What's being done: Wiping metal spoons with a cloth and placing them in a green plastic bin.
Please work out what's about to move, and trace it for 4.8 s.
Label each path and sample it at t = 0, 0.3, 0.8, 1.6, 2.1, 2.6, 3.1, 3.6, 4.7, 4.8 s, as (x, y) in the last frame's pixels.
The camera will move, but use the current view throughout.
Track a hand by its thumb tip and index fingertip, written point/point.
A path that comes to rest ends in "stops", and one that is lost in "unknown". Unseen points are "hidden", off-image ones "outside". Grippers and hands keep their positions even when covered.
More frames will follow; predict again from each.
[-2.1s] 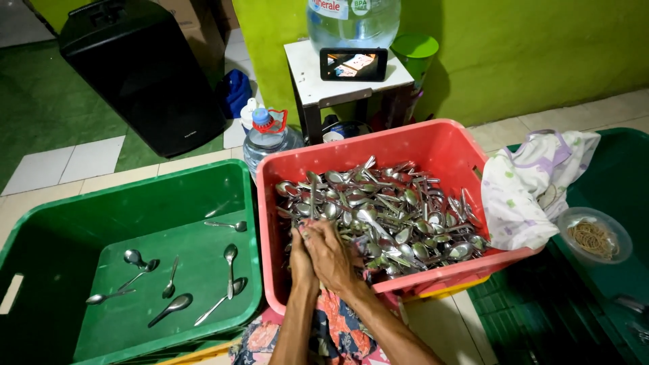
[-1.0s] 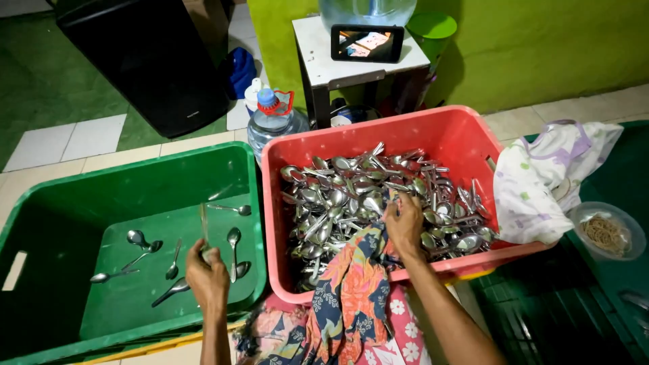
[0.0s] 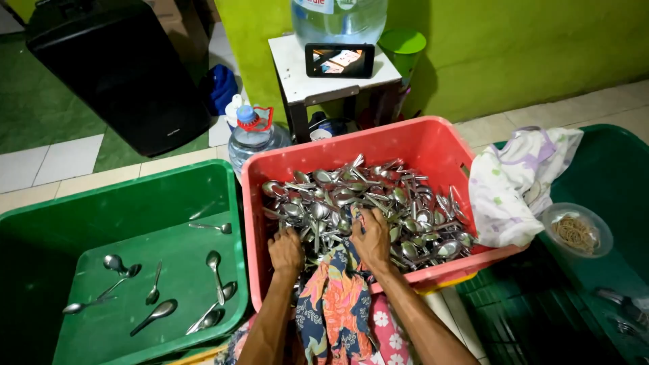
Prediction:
floral cloth: (335, 299) (337, 298) (338, 306) (340, 307) (339, 298) (339, 294) (331, 311) (333, 318) (329, 310) (329, 310)
metal spoon: hidden (285, 229) (314, 234) (319, 234) (332, 231) (334, 249) (326, 257) (303, 265) (294, 242) (290, 242)
left hand: (300, 247)/(288, 231) (299, 234)/(297, 228) (317, 248)/(326, 253) (320, 246)/(325, 251) (326, 247)/(334, 253) (344, 260)/(323, 285) (301, 232)/(319, 225) (301, 215)/(313, 215) (298, 223)/(298, 228) (291, 218)/(293, 223)
right hand: (355, 221)/(356, 214) (357, 222)/(354, 210) (327, 230)/(320, 219) (335, 225)/(337, 219) (336, 226)/(337, 225) (353, 209)/(348, 226) (318, 243)/(332, 260) (321, 256)/(311, 249) (313, 250)/(326, 245) (313, 250)/(327, 247)

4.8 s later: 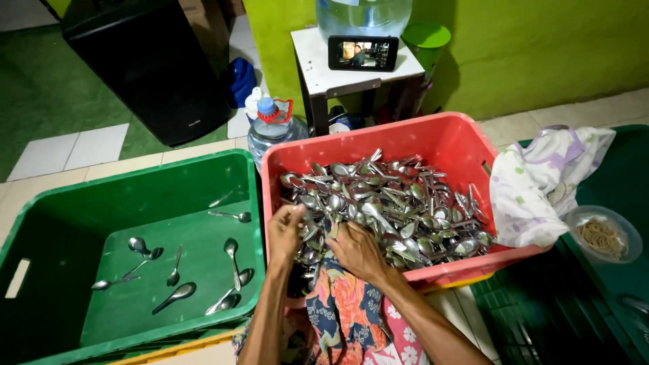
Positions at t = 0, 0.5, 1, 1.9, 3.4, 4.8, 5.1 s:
floral cloth: (343, 299) (345, 299) (342, 298) (349, 291) (347, 310) (348, 274) (353, 261)
metal spoon: (306, 231) (311, 232) (317, 247) (333, 230) (324, 244) (325, 230) (315, 237)
left hand: (308, 207)/(309, 213) (296, 205)/(314, 211) (319, 234)/(318, 222) (335, 238)/(328, 230) (319, 219)/(331, 209) (346, 226)/(337, 246) (343, 234)/(332, 244)
right hand: (328, 240)/(342, 238) (333, 232)/(339, 217) (341, 225)/(340, 215) (344, 227)/(347, 226) (331, 245)/(326, 239) (368, 222)/(364, 214) (377, 193)/(370, 182)

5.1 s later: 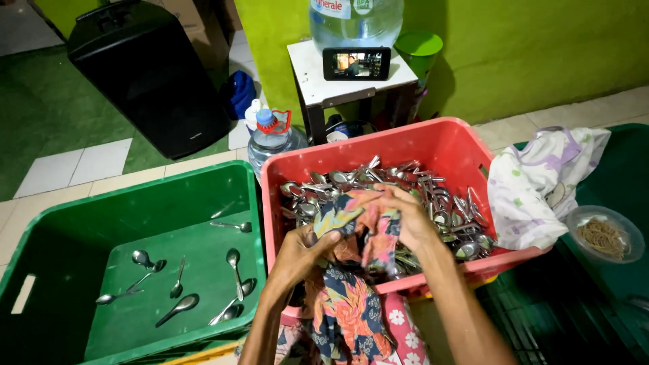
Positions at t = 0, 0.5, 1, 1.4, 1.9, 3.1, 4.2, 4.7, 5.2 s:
floral cloth: (351, 264) (362, 263) (351, 275) (334, 292) (343, 302) (346, 293) hidden (374, 298) (367, 293)
metal spoon: (312, 241) hidden (287, 267) (300, 247) (280, 237) (307, 258) (238, 217) (184, 215) (184, 215)
left hand: (340, 237)/(329, 247) (333, 223)/(334, 240) (293, 223)/(310, 215) (300, 217)/(318, 218) (287, 231)/(307, 228) (310, 272)/(317, 263) (212, 211)/(220, 214) (292, 217)/(290, 204) (319, 238)/(309, 223)
right hand: (373, 197)/(367, 186) (407, 204)/(389, 206) (370, 215)/(362, 227) (351, 254)/(326, 245) (334, 261)/(326, 256) (343, 230)/(337, 232) unknown

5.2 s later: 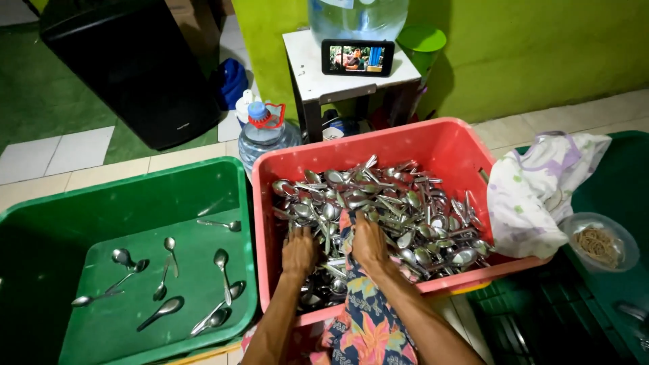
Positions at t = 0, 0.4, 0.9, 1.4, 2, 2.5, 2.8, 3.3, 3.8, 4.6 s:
metal spoon: hidden hidden hidden (300, 215) (310, 221) (318, 230) (317, 234) (319, 230) (329, 232) (324, 234)
left hand: (316, 243)/(306, 226) (310, 234)/(301, 225) (304, 232)/(304, 223) (310, 225)/(308, 219) (311, 225)/(307, 212) (326, 237)/(329, 228) (325, 235)/(328, 231) (318, 228)/(323, 221) (333, 237)/(336, 235) (324, 239)/(327, 245)
right hand: (357, 233)/(355, 219) (349, 230)/(347, 212) (351, 232)/(348, 212) (354, 231)/(351, 210) (351, 229)/(349, 212) (348, 223)/(340, 211) (335, 232)/(328, 221) (340, 224)/(330, 215) (342, 228)/(339, 222) (335, 232)/(333, 226)

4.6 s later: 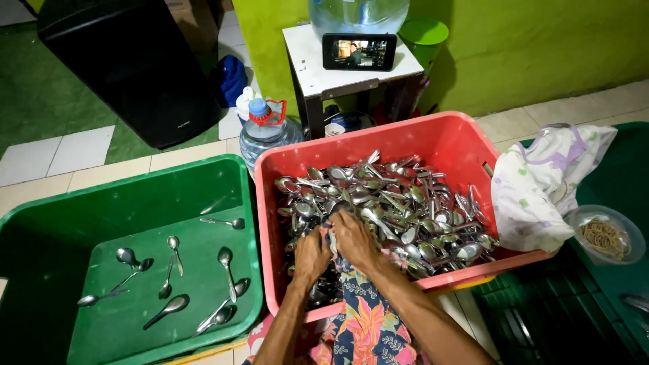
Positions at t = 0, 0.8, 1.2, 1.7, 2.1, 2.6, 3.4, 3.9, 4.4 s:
metal spoon: (326, 229) (330, 217) (330, 226) (333, 228) (320, 213) (337, 225) (316, 215) (309, 216) (328, 228)
left hand: (326, 234)/(329, 240) (318, 230)/(330, 238) (329, 233)/(331, 242) (324, 235)/(328, 241) (318, 220)/(314, 224) (354, 241)/(352, 241) (321, 226)/(327, 222) (302, 224)/(313, 218) (321, 227)/(330, 241)
right hand: (337, 227)/(334, 221) (362, 205)/(360, 198) (339, 215)/(342, 215) (357, 206)/(348, 201) (357, 206)/(355, 210) (357, 209)/(350, 211) (343, 224)/(342, 225) (350, 214)/(349, 207) (337, 215)/(341, 214)

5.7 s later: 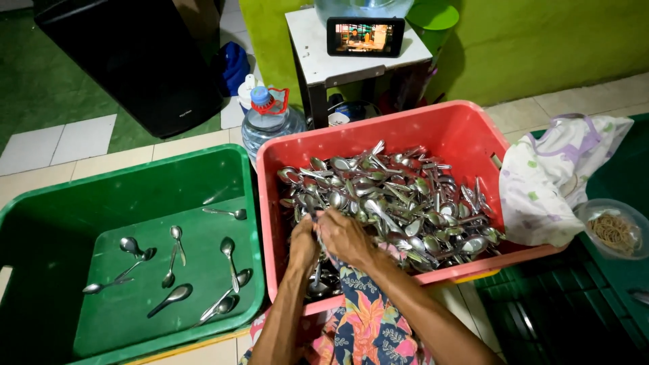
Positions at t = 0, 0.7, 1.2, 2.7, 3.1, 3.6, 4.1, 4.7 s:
floral cloth: (367, 307) (366, 302) (367, 305) (367, 289) (366, 295) (369, 286) stops
metal spoon: (314, 221) (322, 212) (330, 207) (335, 212) (326, 213) (212, 212) (187, 256) (187, 256)
left hand: (309, 218)/(324, 216) (318, 223)/(323, 219) (330, 235)/(336, 223) (326, 231)/(328, 219) (319, 228)/(321, 221) (201, 233)/(193, 224) (322, 216)/(317, 221) (318, 222)/(317, 222)
right hand: (322, 226)/(322, 226) (330, 223)/(328, 217) (329, 211)/(331, 211) (373, 193)/(372, 188) (340, 213)/(339, 215) (365, 205)/(362, 191) (370, 194)/(369, 188) (355, 202)/(360, 202)

